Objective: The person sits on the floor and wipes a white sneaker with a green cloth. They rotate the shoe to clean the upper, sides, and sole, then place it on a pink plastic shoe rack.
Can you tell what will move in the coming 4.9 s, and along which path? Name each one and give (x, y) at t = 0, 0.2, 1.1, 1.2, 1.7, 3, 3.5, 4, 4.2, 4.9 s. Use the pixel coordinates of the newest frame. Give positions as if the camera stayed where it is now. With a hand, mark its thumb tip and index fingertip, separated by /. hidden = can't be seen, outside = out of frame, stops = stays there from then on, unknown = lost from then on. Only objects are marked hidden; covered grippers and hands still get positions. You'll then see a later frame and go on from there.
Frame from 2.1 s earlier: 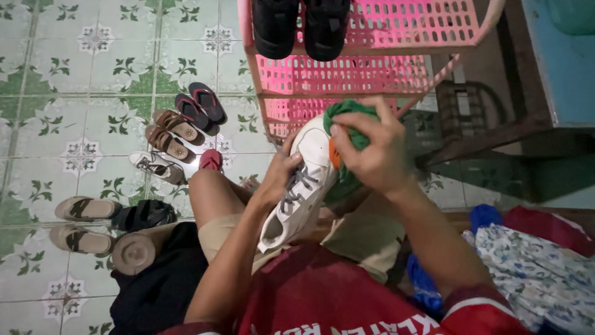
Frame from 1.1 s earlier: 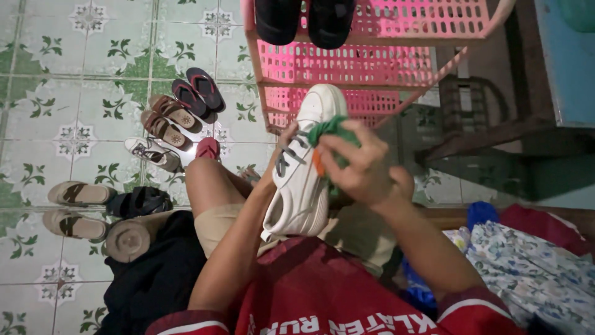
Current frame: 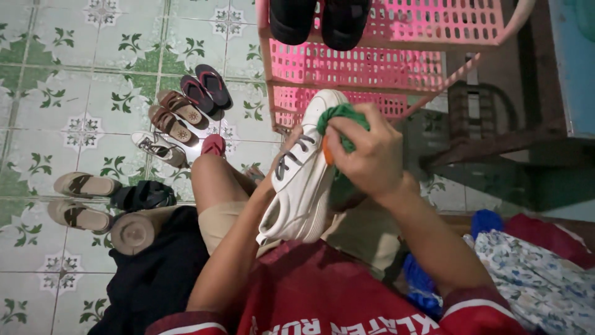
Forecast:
white sneaker with gray laces: (301, 172) (302, 176) (304, 177) (301, 175) (297, 147) (297, 153) (298, 155) (299, 132) (301, 142) (298, 147)
green cloth with orange trim: (338, 140) (347, 132) (350, 139) (343, 137) (307, 160) (307, 149) (306, 152) (299, 177) (324, 145) (321, 148)
left hand: (298, 127)/(316, 131) (304, 134)/(315, 123) (302, 136)/(313, 122) (294, 132)/(306, 119) (288, 119)/(308, 121) (302, 123)/(302, 107) (294, 114)/(302, 101) (287, 115)/(301, 107) (297, 119)/(307, 110) (302, 122)/(312, 112)
right hand: (330, 130)/(333, 122) (335, 101)/(340, 93) (342, 106)/(346, 97) (337, 112)/(341, 104) (291, 178)/(294, 171) (296, 144)/(298, 131) (293, 150)/(296, 138) (293, 190)/(288, 177) (314, 137)/(318, 123) (304, 139)/(308, 128)

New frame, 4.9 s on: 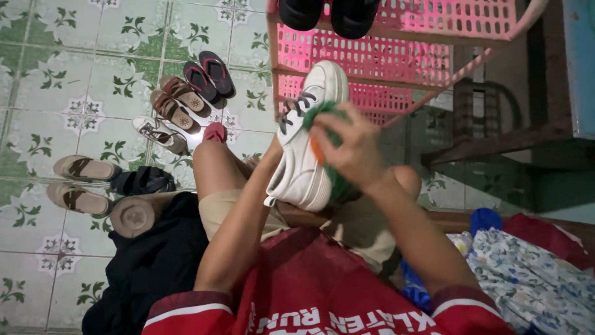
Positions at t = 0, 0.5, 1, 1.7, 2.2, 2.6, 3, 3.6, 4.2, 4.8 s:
white sneaker with gray laces: (303, 141) (301, 127) (304, 156) (306, 150) (311, 172) (329, 177) (318, 167) (325, 156) (323, 155) (309, 127)
green cloth with orange trim: (327, 141) (305, 174) (353, 123) (340, 147) (360, 142) (372, 152) (360, 126) (364, 138) (367, 137) (309, 151)
left hand: (308, 116)/(318, 106) (307, 109)/(317, 97) (314, 130)/(323, 118) (311, 137)/(319, 124) (324, 141)/(325, 120) (341, 152)/(334, 125) (322, 130)/(322, 112) (332, 128)/(321, 96) (334, 121)/(330, 99) (316, 117)/(322, 104)
right hand: (311, 132)/(315, 121) (298, 202)/(298, 190) (345, 101)/(352, 91) (326, 135)/(330, 137) (341, 89)/(349, 86) (340, 116)/(345, 105) (356, 100)/(366, 86) (359, 110)/(367, 98) (363, 103)/(367, 90) (304, 170)/(298, 158)

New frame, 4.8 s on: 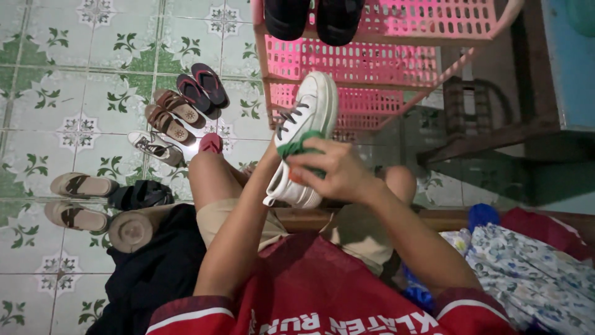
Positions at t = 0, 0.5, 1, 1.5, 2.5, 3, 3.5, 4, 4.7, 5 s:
white sneaker with gray laces: (304, 130) (302, 152) (303, 140) (305, 158) (293, 98) (295, 101) (288, 111) (292, 124) (281, 105) (273, 107)
green cloth with orange trim: (303, 154) (321, 133) (301, 154) (337, 121) (325, 136) (307, 140) (299, 148) (312, 141) (299, 156) (306, 142)
left hand: (310, 120)/(316, 107) (312, 127)/(320, 122) (317, 121)/(327, 112) (308, 121)/(323, 121) (275, 99)/(299, 88) (276, 101)/(299, 92) (266, 103)/(290, 93) (275, 112)/(296, 109) (260, 99)/(284, 88) (252, 115)/(261, 107)
right hand: (299, 172)/(293, 160) (308, 123)/(312, 108) (294, 159)/(293, 149) (331, 91)/(336, 83) (311, 132)/(324, 97) (302, 129)/(305, 121) (304, 114)/(307, 106) (303, 113)/(306, 102) (294, 141)/(296, 133) (308, 113)/(309, 103)

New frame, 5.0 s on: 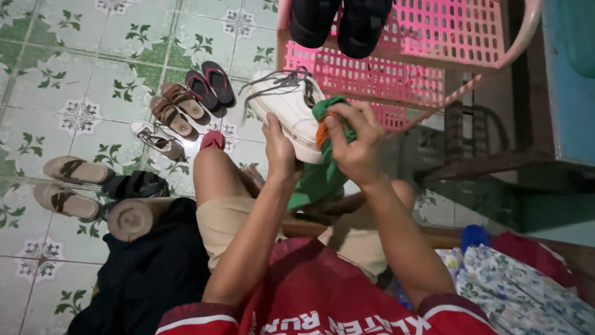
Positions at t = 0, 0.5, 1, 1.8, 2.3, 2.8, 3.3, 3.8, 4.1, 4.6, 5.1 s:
white sneaker with gray laces: (289, 112) (267, 101) (281, 101) (277, 92) (297, 104) (312, 127) (310, 126) (315, 120) (317, 122) (310, 123) (310, 129)
green cloth with orange trim: (325, 149) (321, 142) (333, 150) (317, 154) (352, 169) (358, 171) (389, 138) (307, 170) (314, 154) (321, 165) (337, 145)
left hand: (268, 117)/(277, 110) (269, 111)/(279, 99) (300, 128)/(281, 109) (291, 119)/(279, 106) (295, 119)/(288, 100) (305, 146)/(304, 122) (293, 137)/(303, 128) (285, 123)/(307, 125) (287, 126)/(309, 134) (284, 127)/(306, 130) (288, 130)/(311, 132)
right hand: (331, 121)/(333, 111) (313, 131)/(318, 120) (330, 108)/(335, 103) (313, 148)/(318, 139) (359, 133)/(361, 114) (345, 149)/(348, 102) (406, 100)/(418, 93) (299, 182)/(304, 170) (308, 146)/(315, 135) (313, 167)/(314, 153) (331, 136)/(336, 126)

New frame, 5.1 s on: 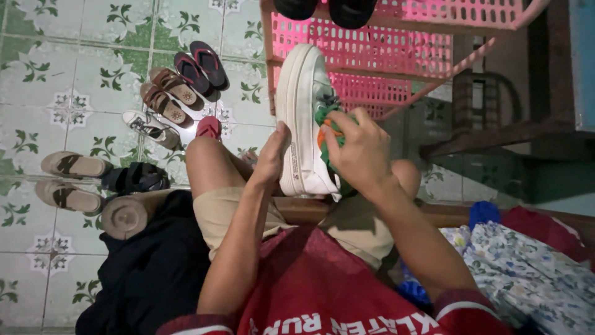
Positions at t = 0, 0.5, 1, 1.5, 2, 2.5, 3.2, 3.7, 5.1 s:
white sneaker with gray laces: (304, 121) (308, 124) (309, 123) (319, 130) (321, 132) (315, 128) (330, 139) (338, 131) (325, 146)
green cloth with orange trim: (332, 140) (324, 152) (316, 170) (339, 136) (344, 147) (323, 167) (349, 137) (330, 152) (357, 145)
left hand: (279, 124)/(306, 123) (283, 128)/(307, 125) (280, 126)/(301, 124) (299, 126)/(322, 123) (304, 124)/(325, 125) (293, 113)/(313, 120) (318, 130)/(319, 117) (326, 147)/(321, 121) (322, 148)/(316, 112)
right hand: (325, 131)/(330, 119) (318, 152)/(320, 144) (313, 180)/(311, 170) (328, 128)/(332, 113) (331, 127)/(334, 116) (318, 183)/(313, 168) (337, 103)/(343, 89) (327, 168)/(328, 156) (356, 105)/(366, 92)

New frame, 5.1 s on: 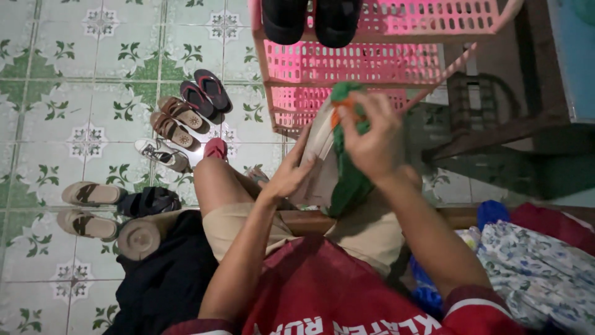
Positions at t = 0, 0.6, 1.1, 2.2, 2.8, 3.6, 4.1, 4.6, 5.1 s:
white sneaker with gray laces: (321, 154) (326, 161) (327, 159) (320, 158) (317, 158) (310, 152) (313, 159) (314, 155) (309, 162)
green cloth with orange trim: (347, 149) (360, 143) (365, 146) (334, 138) (325, 134) (314, 151) (366, 131) (335, 127) (355, 135)
left hand: (317, 156)/(310, 123) (312, 157)/(318, 132) (297, 152)/(320, 138) (295, 142)/(316, 142) (294, 137)/(318, 131) (286, 134)/(311, 136) (275, 132)/(310, 132) (285, 140)/(304, 138) (271, 146)/(289, 138)
right hand: (341, 112)/(349, 99) (356, 96)/(358, 91) (364, 98)/(352, 97) (328, 149)/(331, 135) (323, 147)/(325, 135) (312, 169)/(313, 156) (367, 107)/(377, 86) (327, 131)/(332, 117) (345, 103)/(350, 93)

